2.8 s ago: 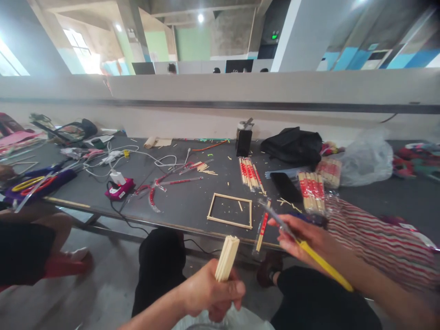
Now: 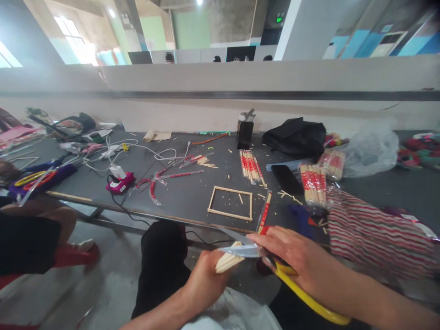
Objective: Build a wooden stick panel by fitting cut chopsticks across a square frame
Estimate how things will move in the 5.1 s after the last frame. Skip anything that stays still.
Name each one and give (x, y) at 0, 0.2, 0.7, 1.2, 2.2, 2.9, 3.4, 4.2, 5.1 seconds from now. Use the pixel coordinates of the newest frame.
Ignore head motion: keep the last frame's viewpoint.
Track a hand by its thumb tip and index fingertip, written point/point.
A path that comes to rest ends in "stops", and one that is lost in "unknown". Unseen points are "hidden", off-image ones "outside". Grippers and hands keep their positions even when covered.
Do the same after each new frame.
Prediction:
scissors with yellow and red handles: (276, 265) (276, 266) (277, 262) (262, 255) (255, 255) (254, 254) (269, 251) (271, 246) (267, 241)
bundle of cut wooden chopsticks: (226, 261) (226, 260) (223, 257) (217, 237) (215, 234) (214, 236) (221, 251) (220, 265) (191, 239)
left hand: (236, 261)/(231, 278) (232, 262)/(233, 275) (231, 259)/(225, 273) (214, 236)/(218, 240) (210, 231)/(214, 232) (210, 236)/(216, 238) (233, 255)/(228, 267) (238, 287)/(237, 303) (218, 240)/(221, 245)
right hand: (271, 260)/(246, 242) (274, 262)/(247, 244) (275, 258)/(254, 243) (262, 255)/(241, 228) (262, 259)/(241, 229) (263, 252)/(239, 228) (268, 246)/(250, 227) (251, 255)/(240, 228) (255, 232)/(245, 213)

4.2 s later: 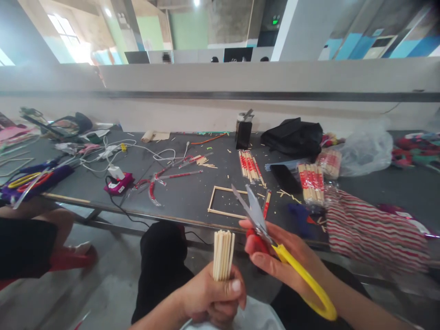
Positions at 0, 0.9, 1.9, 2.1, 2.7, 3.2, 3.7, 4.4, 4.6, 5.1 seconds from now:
scissors with yellow and red handles: (274, 245) (269, 240) (265, 253) (265, 254) (267, 255) (272, 246) (268, 251) (268, 253) (276, 230) (260, 220)
bundle of cut wooden chopsticks: (222, 265) (193, 239) (191, 241) (191, 242) (193, 241) (191, 238) (192, 238) (193, 242) (200, 244) (207, 245)
left hand: (242, 286)/(240, 302) (220, 240)/(223, 244) (219, 246)/(218, 246) (219, 245)/(217, 246) (220, 245)/(215, 247) (216, 242)/(216, 244) (218, 244)/(220, 249) (217, 250)/(219, 255) (224, 253)/(225, 260) (229, 248)/(236, 241)
right hand: (254, 254)/(242, 227) (257, 231)/(247, 212) (261, 249)/(249, 238) (260, 250)/(248, 237) (274, 253)/(250, 239) (266, 243)/(253, 232) (264, 247)/(248, 235) (259, 248)/(249, 241) (257, 227)/(252, 217) (240, 221)/(239, 209)

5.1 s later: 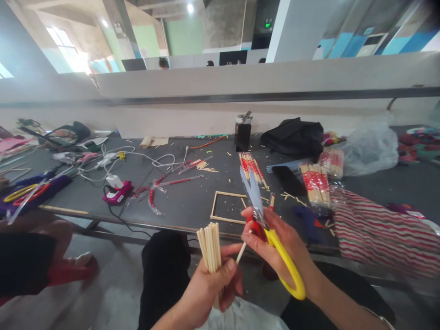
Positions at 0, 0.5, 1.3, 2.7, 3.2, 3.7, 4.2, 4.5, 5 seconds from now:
scissors with yellow and red handles: (267, 230) (270, 234) (272, 236) (285, 274) (287, 278) (286, 273) (279, 271) stops
bundle of cut wooden chopsticks: (212, 258) (220, 257) (212, 254) (208, 259) (209, 260) (205, 256) (200, 256) stops
left hand: (236, 261)/(242, 252) (244, 262)/(245, 269) (232, 254)/(235, 263) (226, 267)/(234, 281) (227, 277)/(234, 285) (226, 272)/(229, 275) (225, 259)/(225, 262) stops
right hand: (247, 232)/(244, 218) (247, 230)/(250, 210) (251, 235)/(249, 219) (273, 271)/(258, 254) (273, 273)/(264, 265) (277, 265)/(263, 254) (266, 266)/(258, 250) (266, 266)/(261, 256) (266, 267)/(259, 254)

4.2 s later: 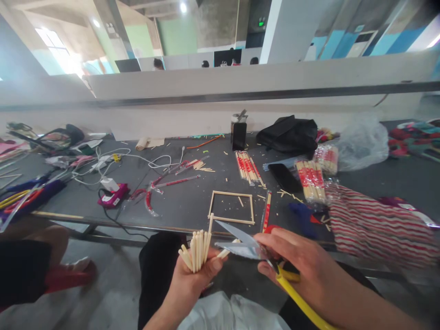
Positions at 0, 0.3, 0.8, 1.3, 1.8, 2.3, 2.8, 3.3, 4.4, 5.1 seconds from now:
scissors with yellow and red handles: (275, 269) (275, 269) (275, 269) (276, 269) (279, 271) (279, 276) (282, 272) (282, 275) (258, 225) (224, 195)
bundle of cut wooden chopsticks: (197, 257) (197, 258) (196, 258) (197, 258) (200, 259) (201, 262) (197, 259) (199, 260) (182, 199) (183, 201)
left hand: (221, 259)/(222, 262) (222, 260)/(221, 264) (222, 261)/(220, 264) (223, 261)/(223, 265) (224, 264)/(222, 269) (226, 268)/(222, 275) (223, 266)/(225, 267) (223, 266)/(218, 269) (198, 199)/(195, 198) (197, 199)/(195, 207)
right hand: (262, 263)/(254, 248) (262, 264)/(257, 254) (262, 265)/(255, 253) (264, 266)/(257, 255) (266, 269)/(259, 260) (272, 271)/(268, 273) (272, 264)/(259, 255) (271, 269)/(267, 269) (240, 226)/(241, 217) (219, 199)/(214, 188)

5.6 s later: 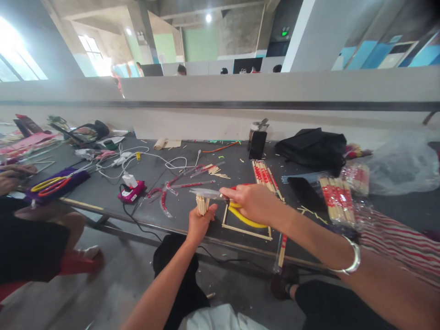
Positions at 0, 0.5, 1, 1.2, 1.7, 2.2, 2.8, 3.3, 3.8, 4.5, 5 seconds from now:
scissors with yellow and red handles: (232, 201) (227, 194) (214, 190) (206, 193) (211, 191) (236, 192) (230, 201) (234, 200) (244, 206) (285, 223) (273, 228)
bundle of cut wooden chopsticks: (203, 206) (202, 206) (206, 206) (205, 206) (205, 206) (206, 206) (206, 208) (205, 207) (204, 208) (228, 230) (205, 206)
left hand: (215, 206)/(212, 218) (214, 204)/(210, 215) (217, 207)/(214, 216) (218, 209)/(214, 219) (217, 208)/(213, 215) (216, 206)/(213, 217) (216, 207)/(212, 217) (216, 206)/(214, 218) (216, 205)/(211, 218) (254, 228)/(241, 242) (218, 201)/(212, 213)
right hand: (233, 200)/(221, 191) (233, 197)/(218, 187) (205, 206)/(208, 181) (200, 205)/(200, 185) (203, 201)/(205, 185) (232, 202)/(225, 184) (234, 202)/(220, 192) (230, 203)/(223, 189) (236, 212)/(233, 195) (270, 226)/(262, 206) (260, 229)/(253, 211)

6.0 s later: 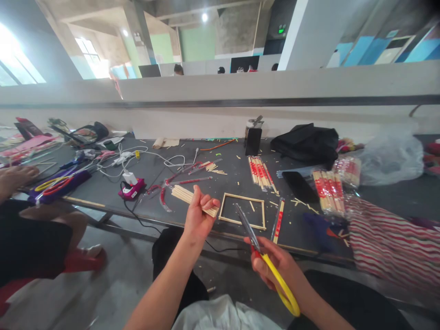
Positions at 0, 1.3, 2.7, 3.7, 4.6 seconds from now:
scissors with yellow and red handles: (264, 257) (264, 240) (261, 243) (270, 236) (277, 244)
bundle of cut wooden chopsticks: (195, 201) (224, 223) (223, 230) (225, 234) (229, 253)
left hand: (199, 183)/(199, 204) (216, 228)/(216, 234) (212, 234)/(215, 237) (238, 242)/(228, 250) (244, 274)/(225, 273)
right hand: (252, 257)/(246, 241) (253, 244)/(251, 222) (262, 239)/(246, 223) (271, 234)/(247, 221) (278, 241)/(258, 236)

